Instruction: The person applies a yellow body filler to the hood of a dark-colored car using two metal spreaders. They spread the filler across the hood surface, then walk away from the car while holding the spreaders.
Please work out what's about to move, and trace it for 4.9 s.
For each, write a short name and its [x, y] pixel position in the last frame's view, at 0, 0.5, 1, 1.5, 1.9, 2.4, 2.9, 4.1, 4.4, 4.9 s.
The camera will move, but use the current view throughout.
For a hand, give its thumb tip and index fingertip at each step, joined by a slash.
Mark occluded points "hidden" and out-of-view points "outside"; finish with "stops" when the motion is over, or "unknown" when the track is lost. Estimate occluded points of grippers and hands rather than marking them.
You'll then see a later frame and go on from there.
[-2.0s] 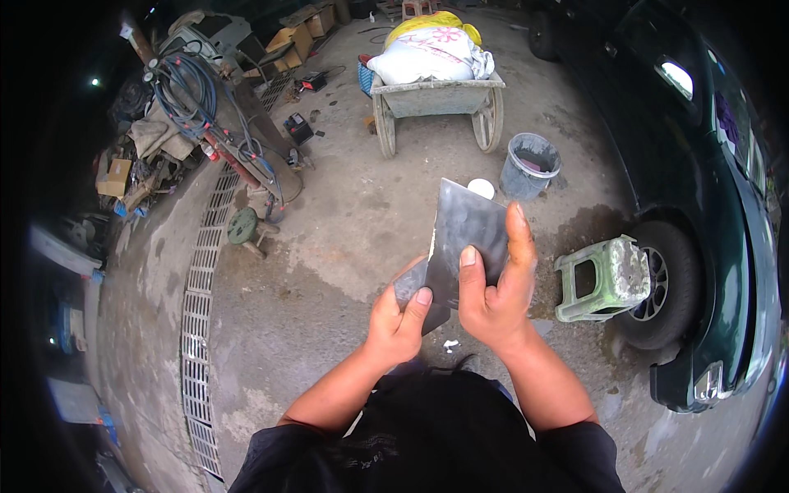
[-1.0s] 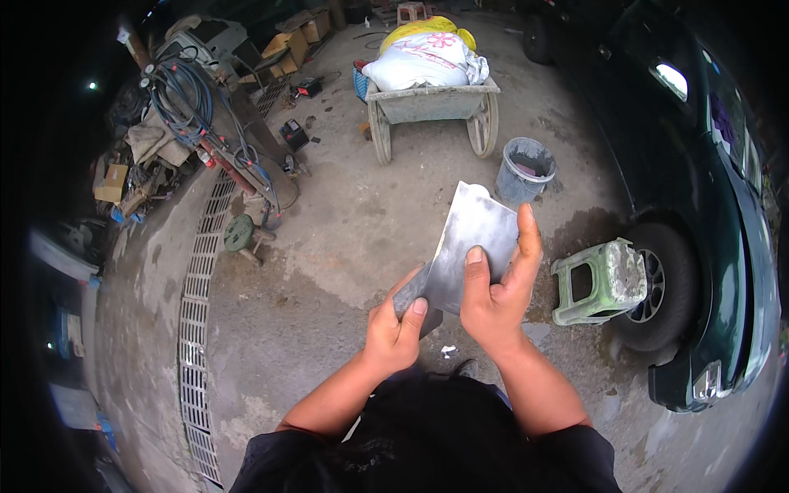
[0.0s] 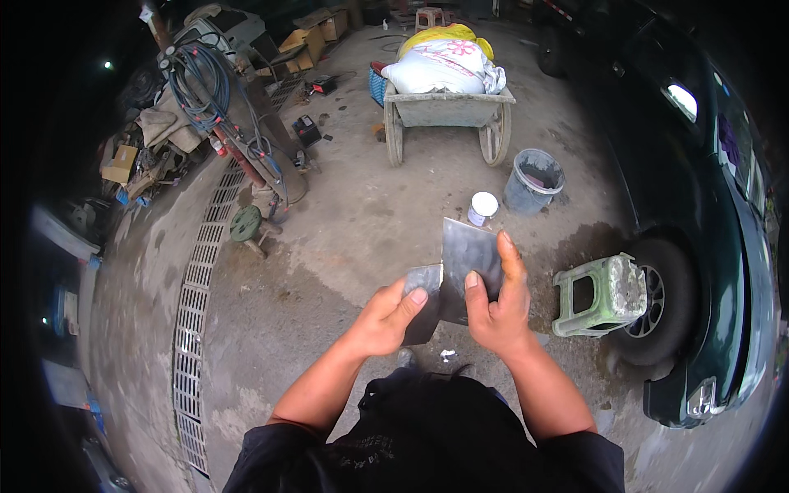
rectangular metal spreader: [470, 267] [459, 252] [398, 276] [397, 277] [412, 288] [402, 296] [405, 296] [480, 186] [489, 175] [465, 159]
rectangular metal spreader: [422, 303] [424, 334] [441, 287] [465, 305] [435, 347] [472, 295] [450, 267] [521, 185] [518, 177] [493, 139]
left hand: [427, 295]/[437, 284] [429, 308]/[441, 302] [384, 260]/[386, 254] [389, 261]/[389, 253] [409, 275]/[409, 268] [398, 282]/[405, 272] [401, 288]/[402, 282] [466, 166]/[486, 176] [490, 171]/[491, 166] [465, 145]/[473, 152]
right hand: [476, 277]/[503, 237] [467, 259]/[497, 212] [448, 312]/[449, 288] [471, 299]/[496, 251] [425, 323]/[449, 271] [485, 274]/[498, 241] [453, 271]/[467, 237] [528, 180]/[548, 162] [524, 176]/[549, 159] [494, 140]/[512, 123]

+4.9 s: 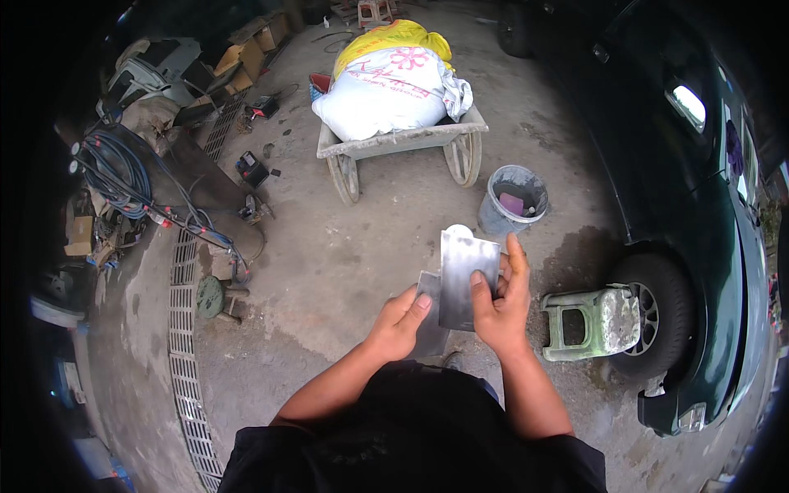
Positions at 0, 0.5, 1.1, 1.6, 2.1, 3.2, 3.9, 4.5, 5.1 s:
rectangular metal spreader: [429, 316] [417, 308] [455, 311] [435, 324] [450, 316] [439, 315] [405, 281] [423, 337] [456, 336]
rectangular metal spreader: [467, 281] [464, 269] [543, 287] [484, 342] [481, 339] [502, 309] [480, 343] [505, 335] [504, 323]
left hand: [428, 298]/[439, 292] [429, 286]/[424, 293] [459, 298]/[446, 298] [450, 309]/[438, 304] [456, 303]/[454, 303] [463, 305]/[459, 304] [439, 249]/[441, 259] [443, 319]/[445, 312] [485, 310]/[476, 318]
right hand: [469, 284]/[496, 243] [467, 274]/[492, 232] [553, 282]/[589, 244] [470, 312]/[488, 267] [484, 301]/[499, 273] [514, 303]/[529, 270] [491, 332]/[488, 307] [516, 329]/[525, 312] [515, 313]/[518, 295]

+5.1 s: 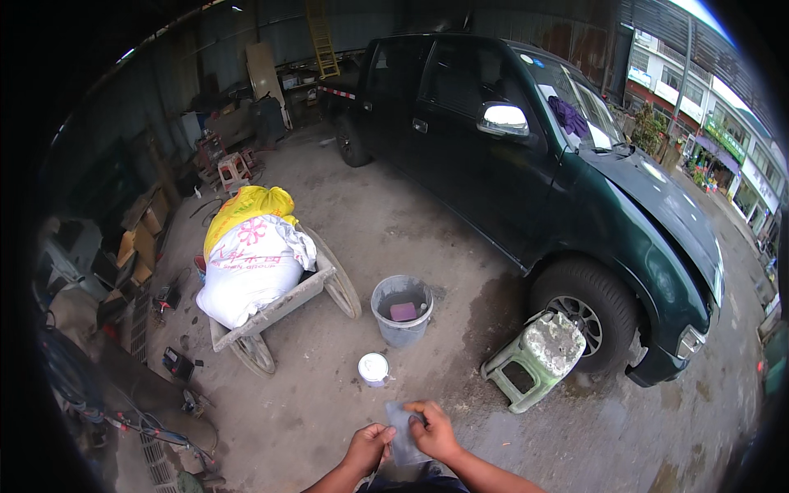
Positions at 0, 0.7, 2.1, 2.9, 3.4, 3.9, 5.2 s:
rectangular metal spreader: [380, 458] [368, 476] [371, 453] [383, 423] [390, 405] [392, 385] [429, 364]
rectangular metal spreader: [408, 433] [412, 445] [404, 439] [393, 408] [392, 372] [343, 355] [391, 385]
left hand: [392, 428]/[389, 437] [389, 443]/[393, 449] [396, 424]/[391, 430] [376, 388]/[374, 397] [369, 365]/[370, 364] [329, 340]/[335, 338] [414, 362]/[409, 368]
right hand: [414, 420]/[407, 406] [420, 436]/[413, 418] [433, 404]/[434, 370] [457, 406]/[453, 388] [405, 428]/[421, 382] [402, 374]/[413, 353] [446, 354]/[450, 335]

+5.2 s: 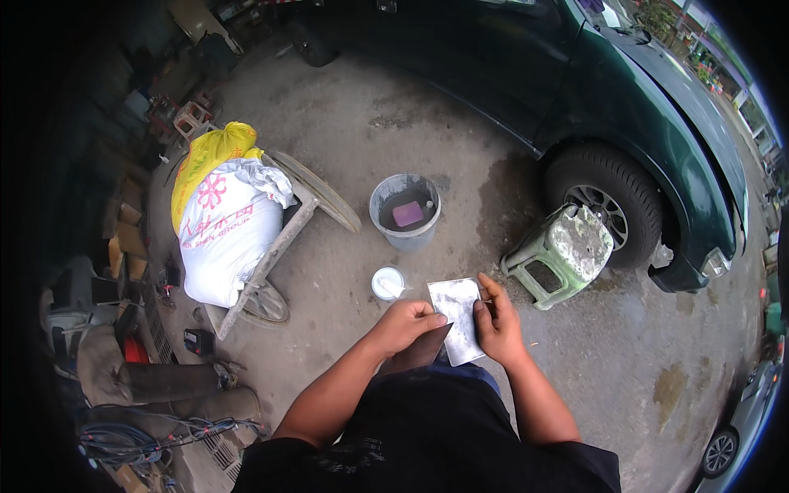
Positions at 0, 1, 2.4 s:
rectangular metal spreader: [460, 320] [485, 341] [358, 333]
rectangular metal spreader: [418, 350] [415, 336] [352, 300]
left hand: [440, 317]/[435, 324] [433, 321]/[431, 325] [350, 306]/[345, 316]
right hand: [478, 305]/[481, 279] [486, 324]/[486, 296] [385, 316]/[403, 292]

